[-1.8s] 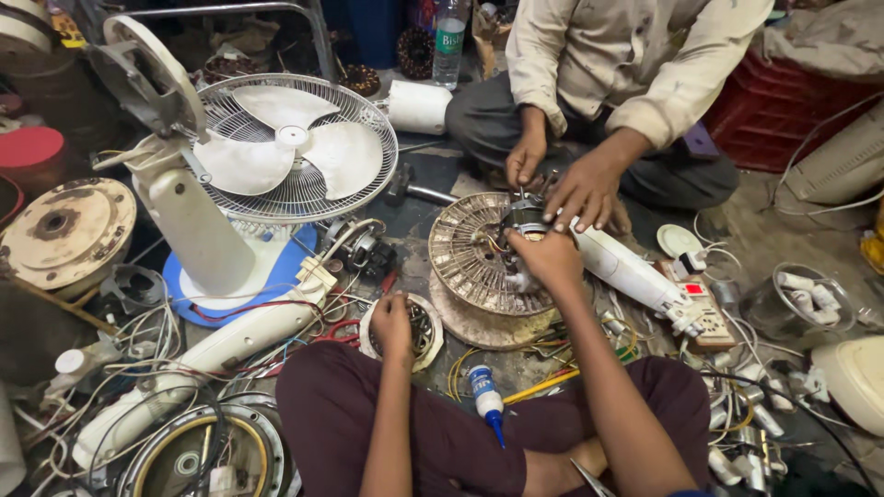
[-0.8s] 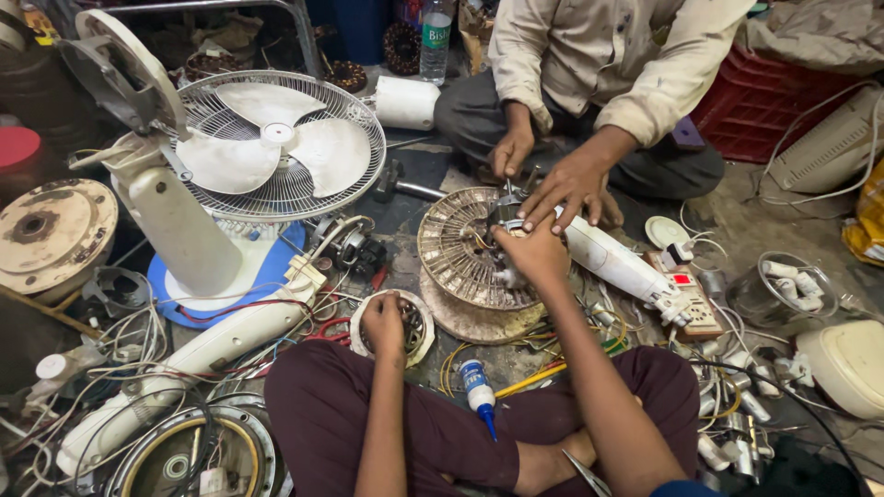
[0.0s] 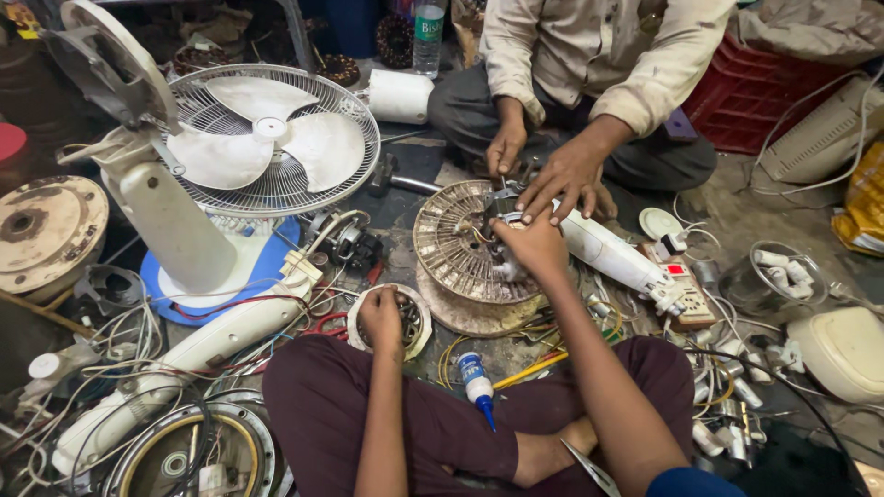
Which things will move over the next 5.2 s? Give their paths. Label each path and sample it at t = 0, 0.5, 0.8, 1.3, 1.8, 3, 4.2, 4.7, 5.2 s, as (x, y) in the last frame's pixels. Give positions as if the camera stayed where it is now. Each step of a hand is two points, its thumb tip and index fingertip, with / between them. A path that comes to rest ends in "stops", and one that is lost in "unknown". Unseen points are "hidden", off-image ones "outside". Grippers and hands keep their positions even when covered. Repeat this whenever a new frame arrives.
right hand: (493, 223)/(540, 201) (494, 227)/(540, 206) (494, 227)/(542, 201) (494, 225)/(541, 203) (495, 226)/(537, 196) (494, 224)/(541, 199) (493, 234)/(543, 206) (536, 241)/(498, 195) (531, 201)/(482, 177)

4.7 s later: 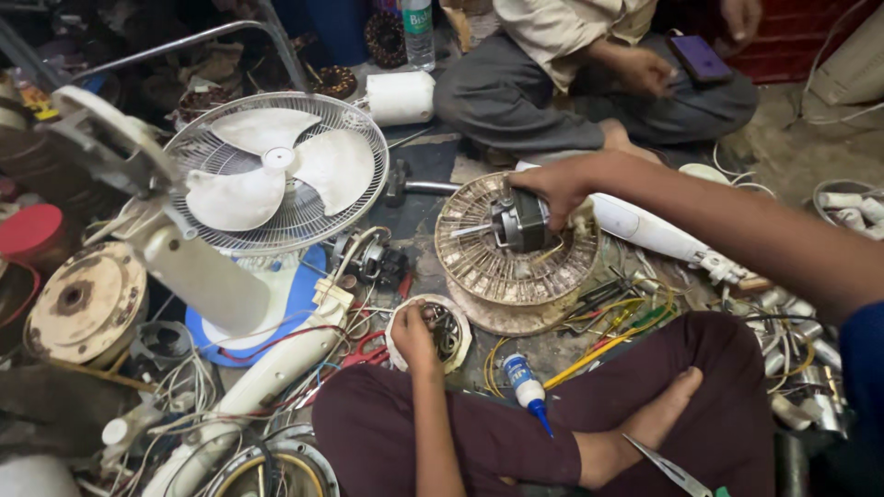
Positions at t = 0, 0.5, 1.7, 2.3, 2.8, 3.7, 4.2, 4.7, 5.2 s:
metal fan motor: (522, 221) (512, 213) (509, 212) (511, 211) (501, 214) stops
green-handled long-nose pliers: (695, 486) (695, 486) (637, 413) (571, 319) (524, 336) (532, 367) (545, 377) (591, 338) (583, 307)
left hand: (415, 304)/(424, 302) (423, 294)/(431, 299) (462, 286)/(458, 281) (539, 223)/(493, 187) (425, 306)/(427, 297) (414, 335)/(419, 328) (484, 280)/(492, 286) (515, 263)/(510, 270) (511, 251)/(482, 265)
right hand: (557, 233)/(508, 190) (543, 192)/(487, 178) (634, 442)/(615, 429) (575, 344)/(560, 342) (515, 352)/(506, 357) (539, 402)/(531, 374) (548, 405)/(543, 377) (611, 366)/(591, 349) (584, 331)/(588, 326)

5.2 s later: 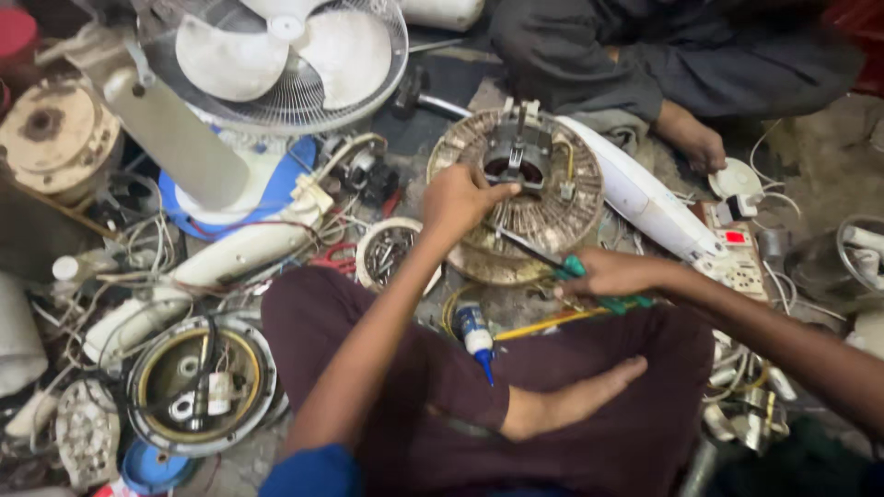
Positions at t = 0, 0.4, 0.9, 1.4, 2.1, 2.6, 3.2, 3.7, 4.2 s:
metal fan motor: (518, 152) (527, 151) (526, 156) (539, 152) (530, 164) (531, 162) (527, 160) (527, 156) (531, 150)
green-handled long-nose pliers: (566, 269) (561, 267) (538, 250) (592, 285) (608, 451) stops
left hand: (513, 192)/(479, 199) (537, 116)/(540, 106) (531, 126)/(546, 111) (546, 119)/(557, 113) (576, 145)/(508, 115) (567, 144)/(502, 115) (562, 143)/(502, 112) (560, 143)/(501, 112) (567, 154)/(508, 110)
right hand: (561, 293)/(567, 289) (556, 307)/(564, 301) (532, 278)/(550, 283) (590, 311)/(578, 282) (612, 237)/(622, 226) (597, 233)/(603, 237) (601, 230)/(605, 240) (599, 227)/(606, 244) (590, 229)/(603, 237)

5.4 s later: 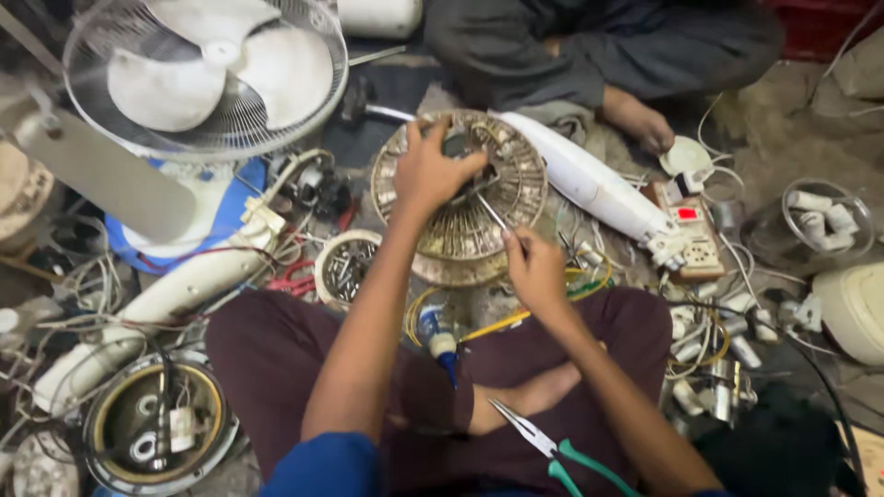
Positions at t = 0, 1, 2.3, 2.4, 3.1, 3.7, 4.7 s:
metal fan motor: (459, 159) (473, 159) (450, 167) (456, 161) (502, 160) (460, 160) (496, 147)
left hand: (484, 161)/(444, 119) (488, 126)/(499, 112) (437, 162)/(419, 151) (441, 157)/(412, 150) (435, 127)/(457, 130) (419, 125)/(414, 155) (492, 161)/(508, 134)
right hand: (511, 232)/(513, 247) (650, 358)/(643, 358) (648, 354)/(643, 355) (645, 352)/(641, 351) (653, 363)/(650, 366) (680, 285)/(704, 272) (732, 252)/(731, 221)

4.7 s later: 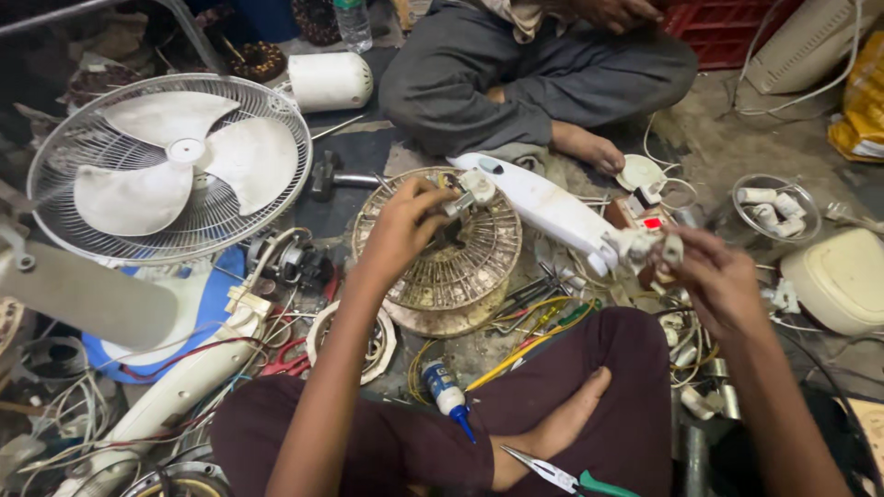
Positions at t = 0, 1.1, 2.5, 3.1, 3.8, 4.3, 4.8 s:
metal fan motor: (439, 218) (370, 149) stops
long white fan body with neck bracket: (550, 210) (518, 184) (514, 182) (517, 184) (522, 208) stops
left hand: (443, 221)/(454, 195) (485, 172)/(488, 155) (499, 175)/(503, 159) (497, 176)/(505, 161) (508, 176)/(514, 163) stops
right hand: (678, 265)/(670, 236) (547, 179)/(551, 166) (538, 178)/(540, 167) (536, 179)/(539, 169) (541, 189)/(547, 180) (543, 194)/(548, 186) (535, 190)/(543, 181)

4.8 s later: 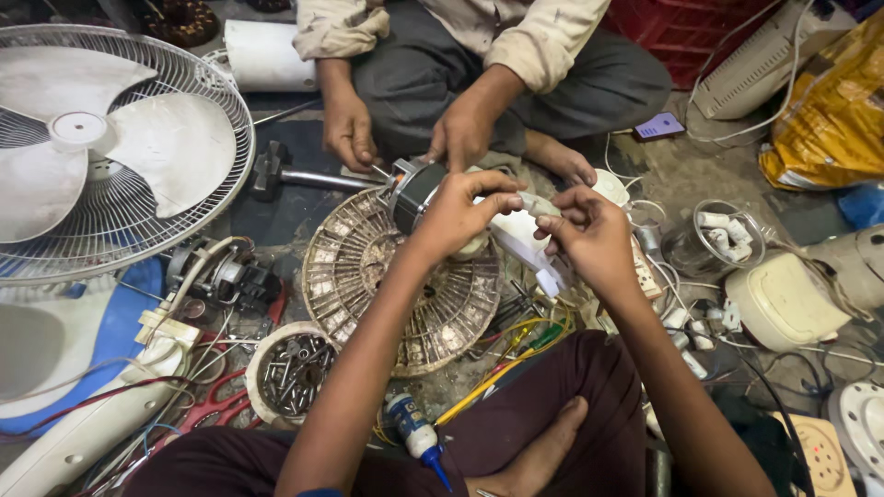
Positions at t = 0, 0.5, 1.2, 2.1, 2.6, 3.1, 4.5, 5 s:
metal fan motor: (416, 195) (416, 195) (416, 195) (416, 195) (416, 195) (420, 221) (422, 247) (422, 247)
long white fan body with neck bracket: (518, 231) (520, 231) (520, 232) (513, 223) (485, 269) (484, 269) (551, 253) (578, 272)
left hand: (518, 200)/(522, 187) (510, 206)/(521, 193) (509, 221)/(519, 203) (507, 230)/(508, 201) (443, 386)/(441, 376) (464, 232)/(385, 175) (404, 265)/(371, 242) (440, 350)/(398, 313)
right hand: (543, 217)/(551, 207) (542, 218)/(549, 213) (531, 225)/(537, 218) (533, 245)/(538, 238) (573, 276)/(566, 275) (499, 312)/(487, 299) (588, 281)/(548, 267) (449, 329)/(444, 308)

